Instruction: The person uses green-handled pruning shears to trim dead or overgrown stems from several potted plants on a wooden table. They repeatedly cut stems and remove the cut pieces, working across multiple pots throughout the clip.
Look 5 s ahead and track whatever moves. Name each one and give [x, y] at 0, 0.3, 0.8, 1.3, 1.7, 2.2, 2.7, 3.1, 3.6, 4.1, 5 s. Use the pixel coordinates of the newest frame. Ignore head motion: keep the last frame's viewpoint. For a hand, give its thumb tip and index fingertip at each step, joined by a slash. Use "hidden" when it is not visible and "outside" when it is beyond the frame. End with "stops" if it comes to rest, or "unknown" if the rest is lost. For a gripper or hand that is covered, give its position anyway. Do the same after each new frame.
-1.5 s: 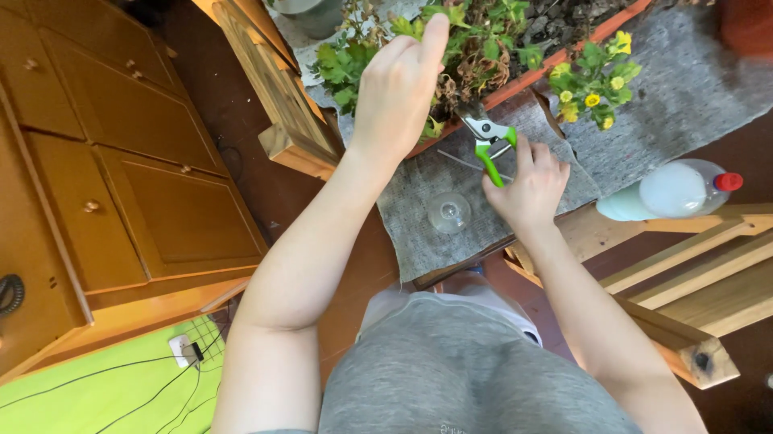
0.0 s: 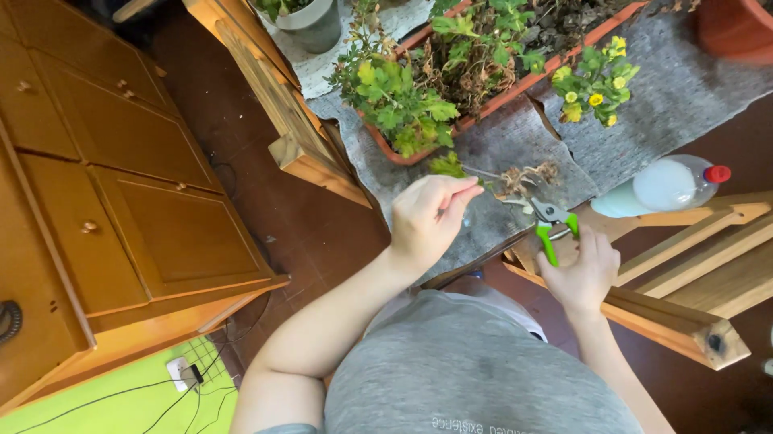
green-handled pruning shears: [552, 223] [574, 244] [572, 244] [562, 228] [525, 218] [522, 226] [517, 207] [498, 177] [468, 166] stops
dried brown stem: [524, 178] [557, 188] [538, 154] [531, 146] stops
leafy yellow-green sprig: [406, 108] [406, 108] [406, 108] [406, 108] [406, 108] [391, 103] [411, 88] [436, 96] [442, 93] [443, 77] [440, 70]
left hand: [480, 187]/[473, 187] [522, 165]/[496, 175] [505, 140]/[492, 145] [474, 190]/[471, 177] [386, 146]/[381, 139] [407, 123]/[402, 125] [413, 96]/[408, 115] [437, 80]/[432, 105] [451, 75]/[445, 88] [446, 83]/[433, 104] [439, 88]/[438, 96]
right hand: [546, 253]/[572, 227] [553, 274]/[589, 256] [552, 282]/[587, 262] [548, 266]/[582, 246] [521, 252]/[552, 222] [519, 260]/[548, 229] [517, 241]/[547, 206] [510, 213]/[525, 174] [484, 198]/[499, 170] [471, 190]/[490, 161] [472, 181]/[500, 165]

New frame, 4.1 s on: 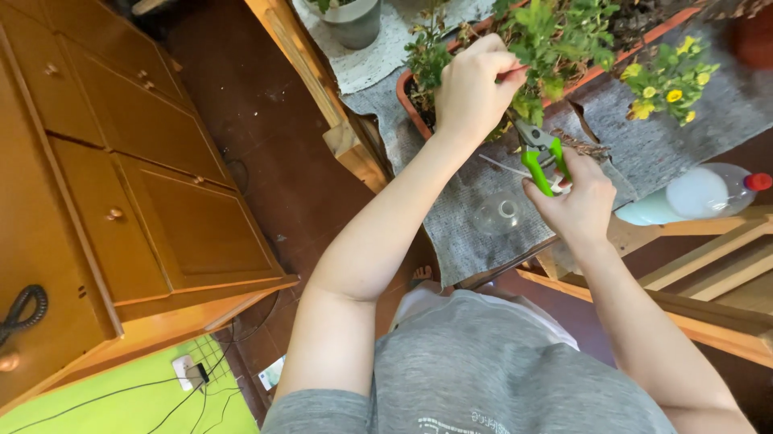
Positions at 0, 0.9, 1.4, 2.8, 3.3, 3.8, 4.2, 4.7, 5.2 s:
green-handled pruning shears: [541, 147] [541, 153] [618, 236] [571, 182] [517, 199] stops
small clear plastic bottle: [500, 215] [500, 215] [500, 215] [500, 215] [489, 210] [470, 216] [486, 216] [557, 221] [739, 101]
white spray nozzle with tube: [558, 183] [558, 183] [558, 183] [558, 183] [558, 183] [554, 186] [576, 210] [583, 249] [755, 135]
leafy yellow-green sprig: [541, 58] [535, 53] [592, 178] [577, 133] stops
left hand: [524, 70]/[509, 91] [521, 73]/[519, 82] [561, 168]/[552, 182] [470, 230]/[474, 181] [497, 237]/[470, 178] [481, 240]/[452, 190] [491, 242]/[478, 197] [537, 249]/[559, 204] [501, 221]/[505, 187]
right hand: [530, 182]/[551, 153] [529, 173]/[562, 157] [596, 257]/[638, 242] [548, 207]/[574, 195] [503, 223]/[535, 197] [545, 195]/[551, 182] [567, 221]/[575, 198] [561, 234]/[578, 222] [730, 113]/[760, 111]

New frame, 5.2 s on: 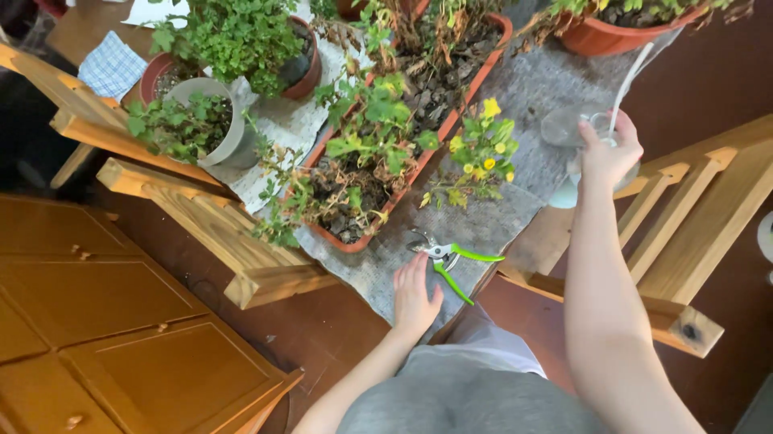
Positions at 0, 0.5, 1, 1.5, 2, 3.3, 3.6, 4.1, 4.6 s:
green-handled pruning shears: [446, 257] [446, 257] [446, 257] [446, 257] [446, 257] [448, 252] [421, 214] [404, 202] [396, 198]
small clear plastic bottle: [572, 128] [577, 98] [569, 103] stops
white spray nozzle with tube: [606, 142] [591, 130] [565, 170] [554, 155] stops
left hand: [437, 286]/[426, 255] [427, 280]/[424, 260] [431, 275]/[430, 260] [419, 275]/[419, 268] [402, 294]/[401, 288] [342, 224]/[341, 208] [352, 180]/[340, 173] [358, 165]/[343, 168] [370, 171]/[359, 178]
right hand: [582, 121]/[605, 111] [587, 98]/[618, 85] [569, 157]/[581, 160] [566, 149]/[582, 149] [458, 303]/[474, 296] [455, 296]/[460, 249] [425, 256]/[442, 211] [415, 240]/[426, 194] [409, 236]/[419, 193]

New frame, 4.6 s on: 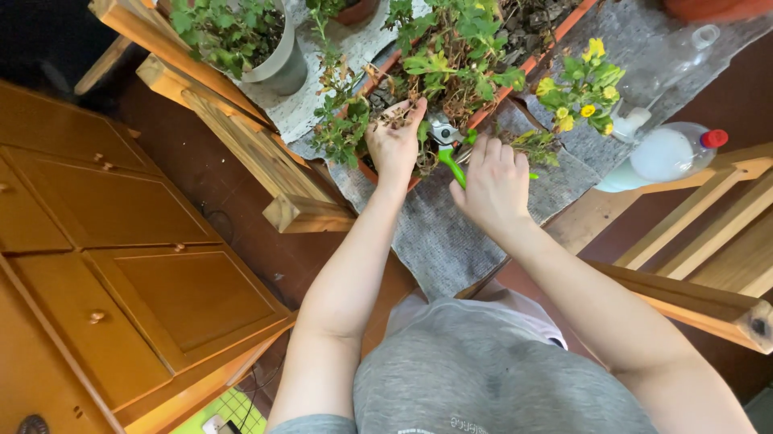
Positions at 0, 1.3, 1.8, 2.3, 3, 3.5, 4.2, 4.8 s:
green-handled pruning shears: [451, 141] [557, 241] [560, 245] [540, 223] [494, 174] [451, 197] [413, 153] [405, 146]
dried stem with withered brown leaves: [397, 116] [512, 194] [515, 146] [479, 147] hidden hidden hidden hidden
left hand: [430, 106]/[414, 113] [492, 202]/[487, 203] [489, 144]/[489, 144] [391, 182]/[385, 174] [420, 163]/[411, 152] [371, 144]/[333, 155] [344, 139]/[347, 145] [338, 138]/[338, 151]
right hand: [462, 182]/[484, 136] [539, 274]/[563, 262] [543, 276]/[570, 258] [529, 252]/[555, 227] [500, 208]/[521, 164] [460, 241]/[481, 188] [413, 193]/[435, 153] [411, 186]/[430, 157]

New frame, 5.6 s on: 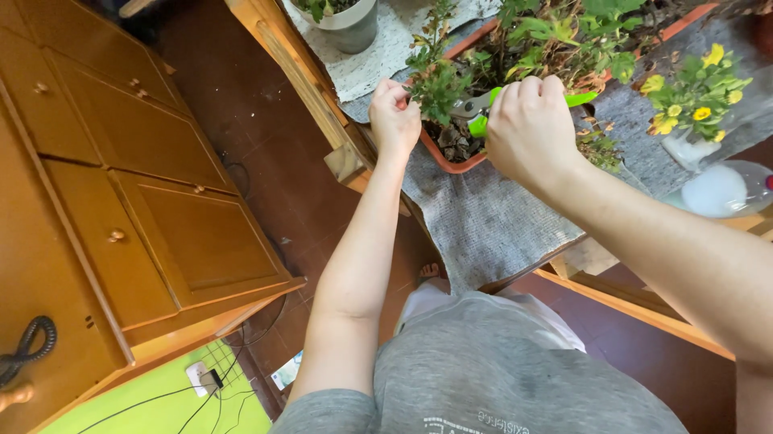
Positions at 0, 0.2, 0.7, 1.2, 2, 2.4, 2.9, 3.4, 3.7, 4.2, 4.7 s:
green-handled pruning shears: [486, 110] [482, 110] [494, 109] [570, 234] [606, 263] [596, 208] [488, 102] [485, 110] [484, 112] [477, 110] [477, 109]
small bushy green sprig: [437, 88] [427, 78] [380, 62] [463, 188] [554, 144] [546, 150] stops
left hand: [414, 99]/[419, 107] [417, 93]/[416, 106] [406, 88]/[397, 110] [448, 190]/[441, 197] [550, 150]/[522, 168] [434, 150]/[433, 154] [441, 110]/[433, 105] [436, 118]/[432, 121] [434, 124]/[423, 110] [433, 107]/[437, 101] [431, 108]/[434, 102]
right hand: [498, 112]/[523, 125] [495, 110]/[518, 128] [492, 149]/[543, 111] [560, 253]/[599, 237] [594, 287]/[634, 273] [581, 234]/[628, 198] [496, 146]/[532, 86] [493, 151]/[524, 107] [492, 154]/[525, 113] [483, 144]/[517, 108] [489, 142]/[514, 103]

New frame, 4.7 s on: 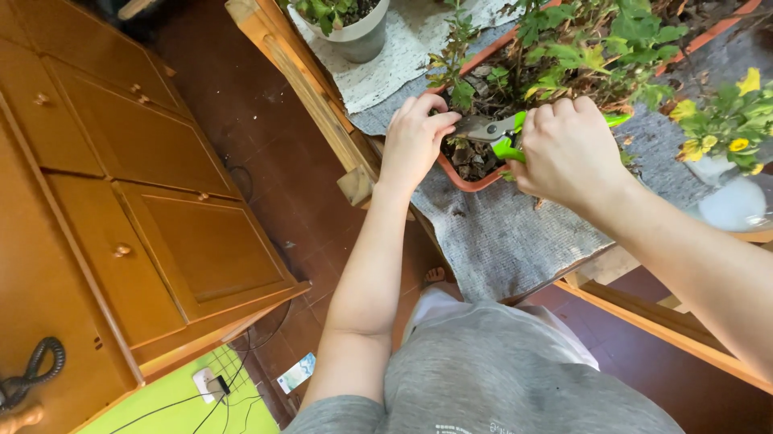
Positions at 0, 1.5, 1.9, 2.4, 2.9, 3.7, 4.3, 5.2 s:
green-handled pruning shears: [504, 130] [600, 242] [624, 273] [590, 264] [627, 263] [601, 252] [603, 256] [616, 263]
left hand: [453, 127]/[457, 121] [456, 168]/[457, 156] [554, 211]/[553, 205] [468, 223]/[465, 220] [559, 217]/[568, 198] [512, 166]/[507, 174] [516, 133]/[521, 144] [559, 159]/[535, 130]
right hand: [516, 165]/[544, 125] [579, 269]/[630, 245] [609, 296]/[634, 288] [577, 287]/[606, 275] [607, 283]/[643, 272] [582, 274]/[611, 254] [585, 277]/[612, 257] [598, 285]/[628, 268]

